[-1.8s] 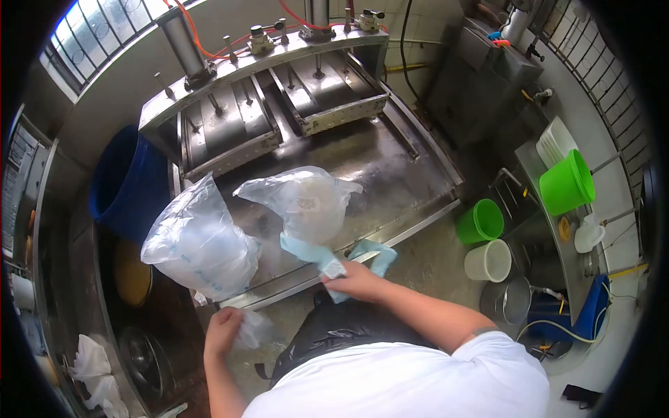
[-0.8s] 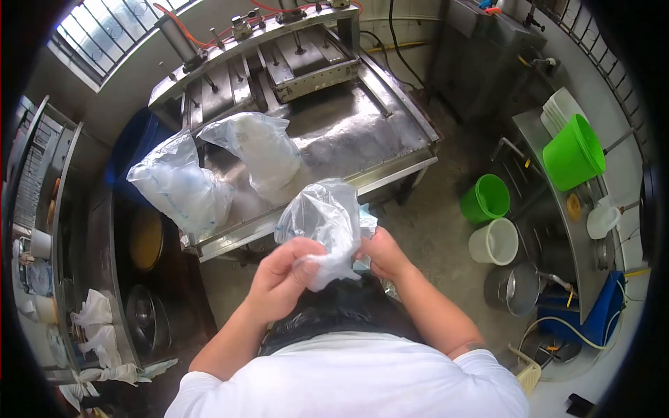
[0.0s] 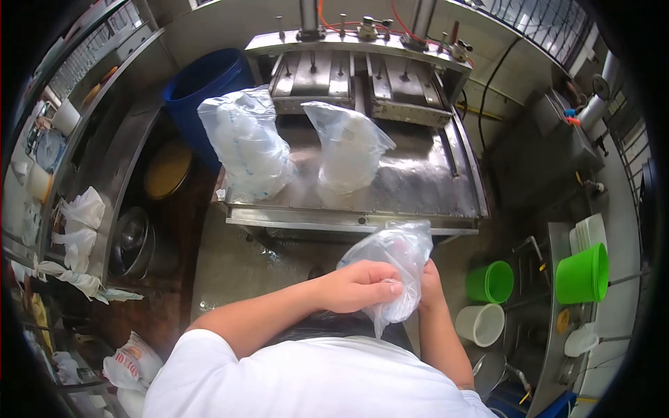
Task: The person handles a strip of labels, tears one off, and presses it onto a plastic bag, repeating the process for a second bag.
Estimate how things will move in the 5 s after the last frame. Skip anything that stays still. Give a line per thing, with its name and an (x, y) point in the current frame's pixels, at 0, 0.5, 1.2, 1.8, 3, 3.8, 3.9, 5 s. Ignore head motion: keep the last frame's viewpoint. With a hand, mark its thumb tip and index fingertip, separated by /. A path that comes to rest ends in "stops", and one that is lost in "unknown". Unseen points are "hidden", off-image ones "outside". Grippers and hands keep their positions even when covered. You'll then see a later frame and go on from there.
light blue label strip: (412, 227) (389, 185) (358, 161) (379, 146) (385, 173) (371, 215) (364, 212) (370, 188)
thin clear plastic bag: (392, 266) (345, 221) (296, 186) (338, 165) (322, 130) (342, 160) (342, 155) (340, 130)
large filled plastic bag with blue print: (247, 144) (247, 144) (240, 128) (263, 84) stops
left hand: (399, 285)/(395, 298) (343, 232)/(338, 244) (259, 161)/(234, 145) (307, 149)/(309, 141) (342, 95)/(345, 96) (338, 176)/(330, 158) (359, 188)/(356, 167) (355, 172)/(356, 176)
right hand: (403, 263)/(399, 244) (388, 204)/(392, 186) (356, 183)/(355, 175) (386, 177)/(385, 173) (394, 132)/(392, 134) (375, 179)/(375, 178) (365, 172)/(365, 166) (364, 190)/(367, 184)

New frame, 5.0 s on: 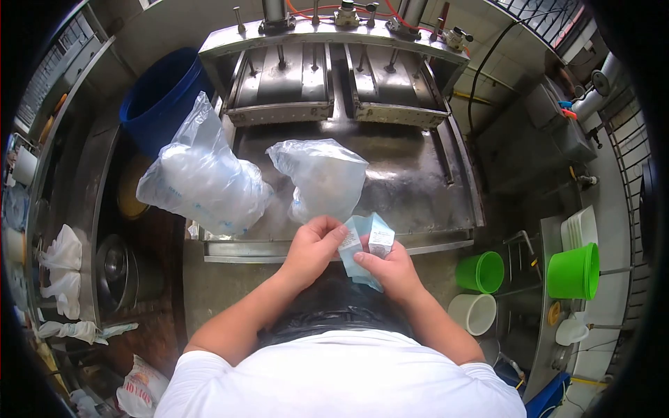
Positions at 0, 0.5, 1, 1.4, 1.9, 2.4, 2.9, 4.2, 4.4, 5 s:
light blue label strip: (365, 247) (373, 247) (375, 248) (375, 249) (372, 248) (371, 246) (364, 251) (372, 250) (370, 238) (348, 229)
left hand: (345, 228)/(346, 229) (351, 250)/(349, 242) (352, 250)/(351, 244) (350, 251)/(349, 246) (343, 241)/(343, 243) (348, 245)/(351, 244) (331, 227)/(330, 227) (313, 206)/(310, 204) (321, 187)/(316, 185) (327, 183)/(315, 182)
right hand: (358, 252)/(360, 241) (361, 249)/(357, 243) (360, 252)/(359, 247) (361, 251)/(360, 247) (359, 253)/(358, 249) (361, 247)/(363, 239) (367, 243)/(361, 240) (377, 227)/(374, 221) (372, 212)/(373, 204) (339, 184)/(348, 178)

